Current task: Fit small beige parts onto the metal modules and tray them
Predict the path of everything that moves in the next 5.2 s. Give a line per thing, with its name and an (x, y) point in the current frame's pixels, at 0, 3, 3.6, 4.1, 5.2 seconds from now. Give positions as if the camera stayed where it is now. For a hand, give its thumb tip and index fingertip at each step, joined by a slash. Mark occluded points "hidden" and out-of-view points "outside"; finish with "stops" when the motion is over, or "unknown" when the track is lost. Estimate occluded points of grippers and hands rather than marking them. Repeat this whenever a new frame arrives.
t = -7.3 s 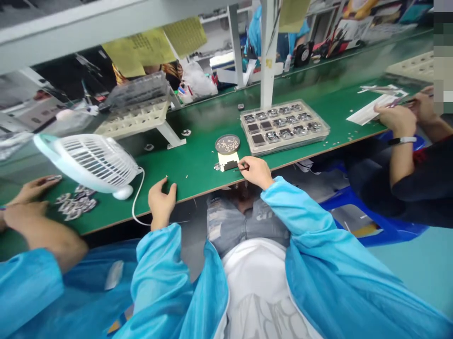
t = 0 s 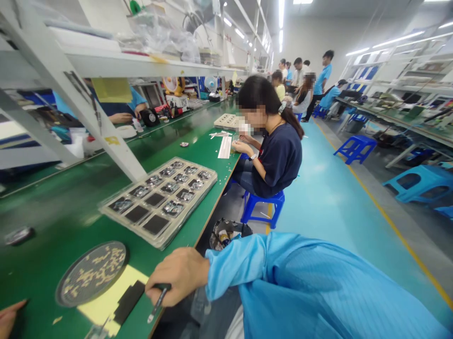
black tweezers: (159, 299) (169, 283) (170, 285) (169, 289) (159, 281)
purple-rimmed module housing: (19, 235) (19, 235) (19, 235) (19, 235) (95, 274)
right hand: (154, 291)/(155, 295) (159, 287)/(161, 286) (157, 293)/(161, 287) (160, 292)/(159, 292) (157, 287)/(141, 299)

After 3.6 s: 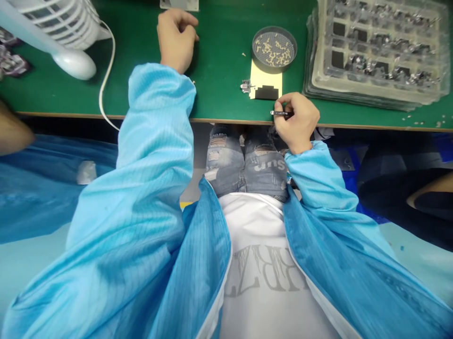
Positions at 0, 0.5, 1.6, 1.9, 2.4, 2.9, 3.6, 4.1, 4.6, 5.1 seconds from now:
black tweezers: (282, 114) (280, 115) (302, 92) (315, 62) (326, 66) (312, 70) (320, 60) (311, 69) stops
purple-rimmed module housing: outside outside (243, 66) (244, 88) (253, 132) (248, 136) (252, 136) (257, 138) stops
right hand: (277, 105)/(278, 108) (278, 107)/(276, 107) (294, 95)/(287, 84) (309, 63)/(293, 67) (312, 67)/(311, 72) (295, 75)/(295, 75) (299, 66)/(302, 67) (287, 79)/(291, 70) (284, 85)/(288, 73) (285, 83)/(290, 70)

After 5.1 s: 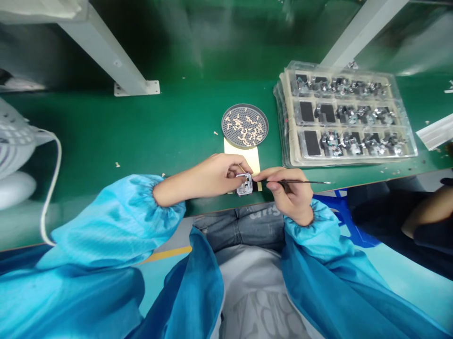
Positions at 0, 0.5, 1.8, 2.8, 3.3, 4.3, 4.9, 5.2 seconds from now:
black tweezers: (292, 182) (299, 177) (300, 171) (386, 142) (353, 129) (259, 148) (265, 147) (264, 144)
purple-rimmed module housing: (244, 185) (245, 183) (245, 177) (245, 163) (238, 151) (234, 177) (236, 147) (242, 146)
metal screen module with circuitry: (331, 144) (331, 144) (331, 144) (331, 144) (332, 145) (249, 160) (241, 151) (241, 151)
left hand: (247, 182)/(252, 178) (249, 178)/(254, 176) (248, 173)/(249, 166) (250, 165)/(247, 150) (250, 150)/(245, 145) (251, 157)/(244, 161) (234, 131)/(240, 137) (241, 140)/(247, 136)
right hand: (268, 186)/(271, 181) (275, 180)/(277, 177) (277, 176)/(280, 170) (360, 144)/(342, 149) (330, 139)/(340, 140) (249, 164)/(252, 136) (250, 153)/(254, 160) (249, 149)/(253, 159)

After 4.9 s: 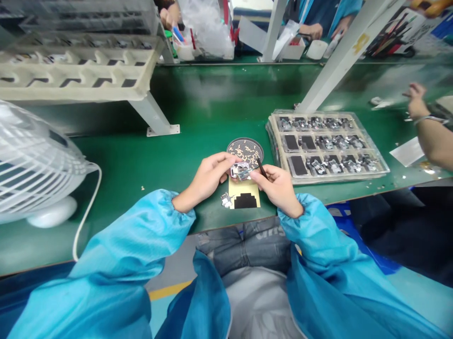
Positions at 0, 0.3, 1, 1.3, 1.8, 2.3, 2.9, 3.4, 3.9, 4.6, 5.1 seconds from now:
black tweezers: (262, 169) (260, 167) (266, 163) (262, 166) (259, 166) (259, 165) (261, 166) (256, 174) (255, 167) (264, 175) (278, 169)
purple-rimmed module housing: (239, 170) (244, 169) (244, 169) (245, 171) (247, 172) (246, 175) (243, 174) (236, 173) (229, 166) (200, 132) (185, 115)
metal screen module with circuitry: (243, 173) (244, 173) (244, 170) (245, 171) (246, 171) (246, 174) (243, 174) (236, 173) (230, 166) (201, 132) (185, 115)
left hand: (238, 159)/(243, 162) (243, 165)/(247, 161) (249, 176)/(247, 161) (253, 177)/(249, 164) (251, 175)/(250, 168) (249, 175)/(249, 169) (242, 174)/(247, 168) (239, 174)/(244, 171) (231, 165)/(235, 164) (198, 73)/(199, 74) unknown
right hand: (250, 174)/(254, 179) (249, 171)/(253, 179) (250, 169)/(258, 172) (249, 173)/(254, 169) (247, 174)/(250, 171) (245, 176)/(251, 174) (256, 168)/(253, 167) (246, 175)/(246, 172) (249, 169)/(250, 168) (261, 171)/(259, 181) (264, 175)/(263, 174)

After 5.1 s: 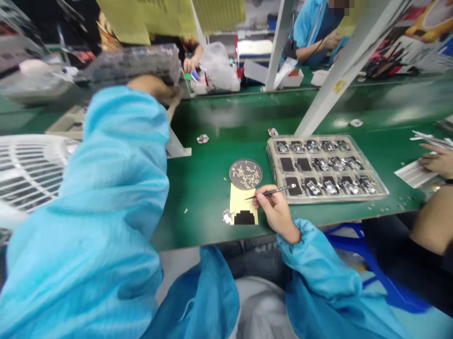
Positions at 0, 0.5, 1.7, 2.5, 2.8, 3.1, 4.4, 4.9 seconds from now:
black tweezers: (272, 191) (259, 201) (262, 194) (256, 198) (256, 198) (255, 200) (264, 198) (270, 196)
white module housing: hidden (186, 88) (234, 206) (234, 206) (234, 206) (234, 206) (236, 204) (238, 196)
right hand: (259, 197)/(259, 195) (247, 205)/(250, 203) (246, 197)/(250, 194) (240, 203)/(241, 199) (239, 204)/(241, 200) (239, 205)/(239, 201) (250, 199)/(260, 197) (257, 194)/(264, 194)

